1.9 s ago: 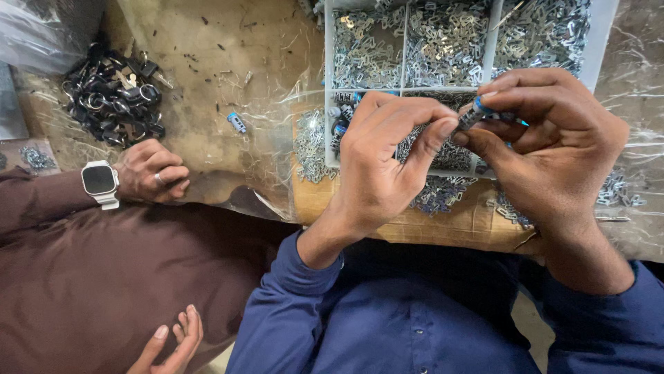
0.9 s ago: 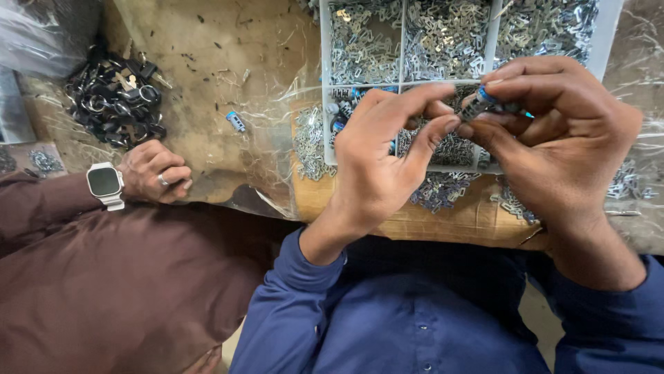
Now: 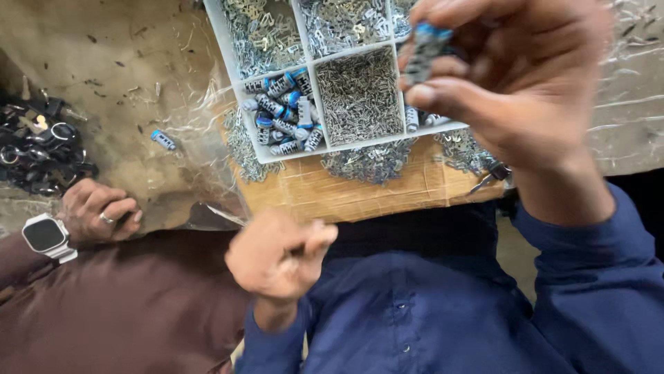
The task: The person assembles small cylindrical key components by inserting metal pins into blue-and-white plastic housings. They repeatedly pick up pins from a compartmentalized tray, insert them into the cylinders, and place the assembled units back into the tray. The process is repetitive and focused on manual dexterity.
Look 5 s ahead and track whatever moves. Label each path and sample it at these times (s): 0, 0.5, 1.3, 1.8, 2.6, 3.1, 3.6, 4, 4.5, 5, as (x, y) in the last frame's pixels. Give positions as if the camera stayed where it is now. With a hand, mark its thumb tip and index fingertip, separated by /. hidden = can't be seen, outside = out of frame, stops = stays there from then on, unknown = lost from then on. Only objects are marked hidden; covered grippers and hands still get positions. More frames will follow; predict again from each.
grey lock cylinder with blue cap: (423, 54) (508, 237) (433, 248) (422, 237) (431, 257) (450, 247) (429, 242) (409, 252) (437, 241) (417, 243)
left hand: (326, 220)/(322, 230) (290, 200)/(288, 202) (384, 213)/(377, 184) (332, 222)/(329, 215) (442, 262)/(426, 239) (399, 221)/(398, 218) (413, 262)/(423, 247) (399, 257)/(391, 250) (394, 232)/(387, 207) (401, 255)/(398, 248)
right hand: (419, 83)/(442, 23) (499, 255)/(521, 230) (429, 262)/(434, 233) (424, 255)/(428, 224) (438, 275)/(438, 247) (448, 263)/(456, 232) (430, 262)/(433, 232) (408, 265)/(408, 237) (433, 258)/(438, 231) (416, 259)/(418, 230)

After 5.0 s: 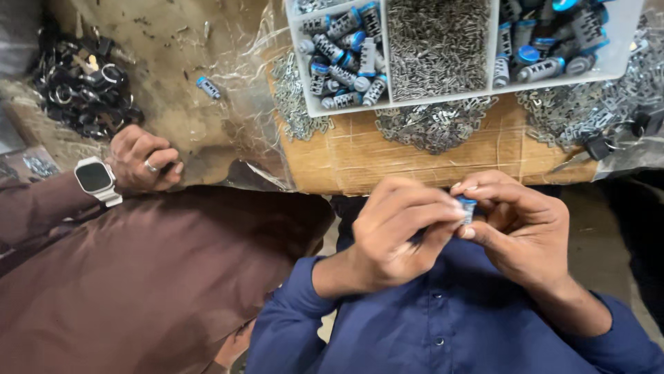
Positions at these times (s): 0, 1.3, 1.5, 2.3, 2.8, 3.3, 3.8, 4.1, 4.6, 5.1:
grey lock cylinder with blue cap: (467, 211) (426, 217) (410, 238) (420, 209) (399, 210) (411, 194) (417, 194) (394, 221) (411, 197) (410, 192)
left hand: (450, 222)/(449, 213) (402, 233)/(418, 219) (398, 225)/(401, 210) (332, 182)/(325, 164) (333, 188)/(312, 159) (391, 209)/(388, 203) (399, 207)/(390, 196) (383, 224)/(379, 211) (337, 197)/(336, 181) (385, 198)/(384, 196)
right hand: (463, 229)/(470, 196) (428, 233)/(425, 201) (418, 249)/(409, 220) (418, 225)/(421, 196) (400, 225)/(398, 191) (411, 215)/(411, 182) (414, 212)/(416, 175) (401, 223)/(395, 196) (409, 214)/(410, 183) (408, 211)/(412, 174)

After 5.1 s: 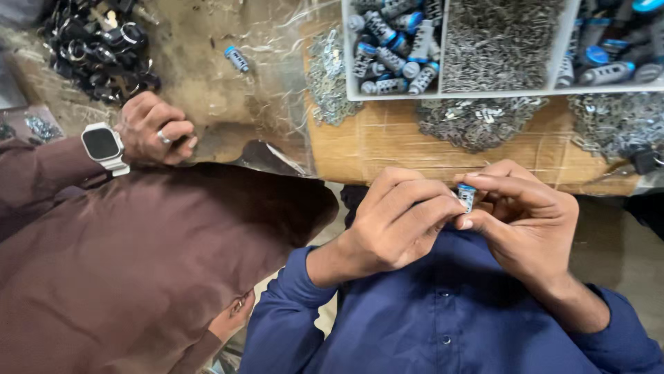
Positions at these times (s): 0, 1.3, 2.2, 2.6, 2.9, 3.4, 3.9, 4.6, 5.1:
grey lock cylinder with blue cap: (465, 198) (473, 196) (465, 202) (483, 208) (557, 249) (594, 225) (486, 267) hidden hidden
black-headed keys on a ring: (649, 159) (649, 159) (649, 159) (649, 159) (649, 159) (447, 162) (455, 287) hidden hidden
left hand: (446, 201)/(453, 199) (357, 161)/(351, 141) (362, 161)/(364, 157) (464, 219)/(480, 211) (550, 258)/(565, 211) (537, 216)/(543, 174) (447, 269)/(475, 272) (541, 28)/(551, 1) (565, 14)/(557, 3)
right hand: (458, 218)/(470, 179) (467, 216)/(475, 182) (461, 220)/(467, 183) (473, 228)/(483, 192) (563, 269)/(566, 238) (597, 233)/(588, 222) (502, 273)/(494, 253) outside outside

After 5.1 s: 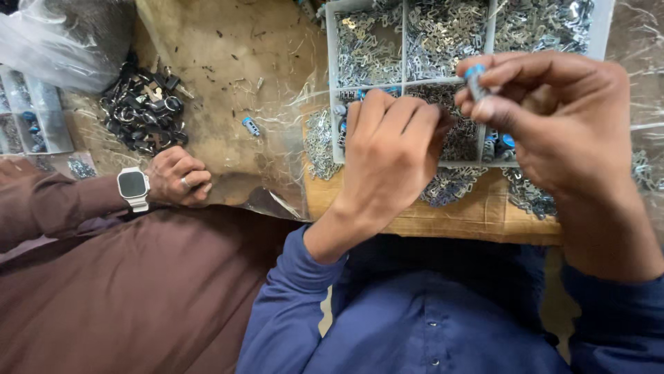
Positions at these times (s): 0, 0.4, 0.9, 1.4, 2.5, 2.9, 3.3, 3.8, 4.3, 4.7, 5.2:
grey lock cylinder with blue cap: (477, 85) (475, 109) (469, 114) (463, 119) (462, 117) (462, 117) (463, 118) (480, 102) (470, 114) (468, 125) (474, 129)
left hand: (446, 122)/(439, 116) (447, 122)/(445, 104) (446, 123)/(441, 115) (443, 125)/(436, 119) (443, 126)/(436, 122) (443, 128)/(438, 122) (443, 131)/(441, 125) (443, 113)/(433, 109) (445, 121)/(432, 95) (452, 122)/(432, 112) (455, 129)/(423, 129)
right hand: (478, 103)/(484, 73) (466, 120)/(486, 91) (463, 123)/(482, 102) (464, 127)/(475, 112) (465, 122)/(476, 105) (460, 121)/(477, 102) (465, 124)/(477, 105) (478, 108)/(492, 86) (464, 128)/(489, 102) (462, 137)/(485, 117) (460, 129)/(495, 124)

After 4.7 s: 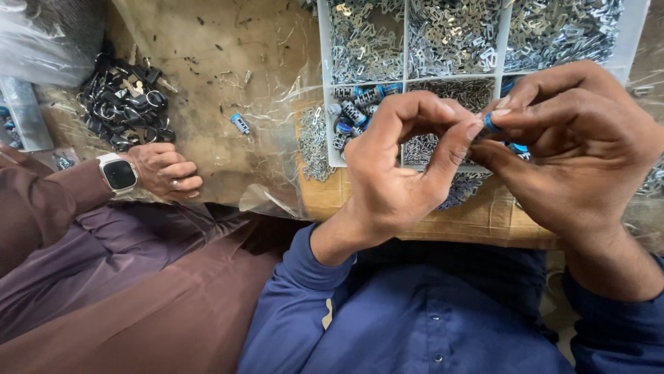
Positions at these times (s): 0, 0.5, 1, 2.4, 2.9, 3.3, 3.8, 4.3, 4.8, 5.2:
grey lock cylinder with blue cap: (486, 127) (492, 131) (501, 109) (531, 101) (611, 302) (604, 299) (588, 293) (586, 280) outside outside
black-headed keys on a ring: hidden hidden hidden hidden hidden hidden hidden hidden outside (631, 258)
left hand: (471, 125)/(448, 114) (473, 133)/(436, 133) (463, 124)/(459, 112) (460, 134)/(488, 108) outside outside outside outside (646, 303)/outside (627, 308)/(652, 293)
right hand: (478, 139)/(505, 118) (475, 131)/(517, 126) (492, 119)/(526, 89) (528, 125)/(559, 75) (596, 315)/(636, 301) (595, 311)/(631, 296) (572, 305)/(609, 287) (572, 296)/(605, 278) outside outside

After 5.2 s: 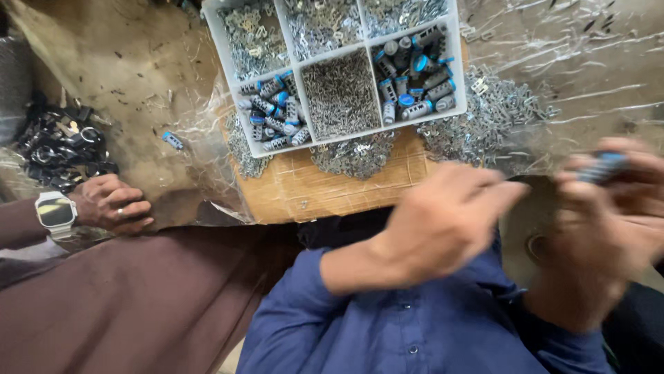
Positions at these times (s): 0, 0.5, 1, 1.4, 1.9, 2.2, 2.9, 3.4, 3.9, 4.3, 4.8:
grey lock cylinder with blue cap: (602, 168) (492, 156) (509, 185) (494, 193) (462, 204) (439, 221) (394, 212) (357, 243) (382, 217) (353, 214) (329, 243)
black-headed keys on a ring: (521, 171) (474, 152) (469, 160) (468, 154) (454, 155) stops
left hand: (502, 208)/(516, 187) (445, 178)/(448, 167) (423, 191)/(431, 167) (426, 183)/(438, 158) (405, 193)/(400, 159) (382, 203)/(376, 171) (328, 208)/(326, 199) (345, 227)/(342, 212) (320, 222)/(322, 206) (329, 213)/(319, 204) (315, 242)/(304, 228)
right hand: (572, 186)/(613, 166) (484, 170)/(513, 151) (495, 196)/(525, 179) (484, 206)/(508, 183) (454, 221)/(472, 194) (433, 236)/(446, 210) (395, 228)/(397, 196) (372, 247)/(366, 222) (380, 230)/(384, 200) (355, 228)/(354, 197) (348, 254)/(339, 230)

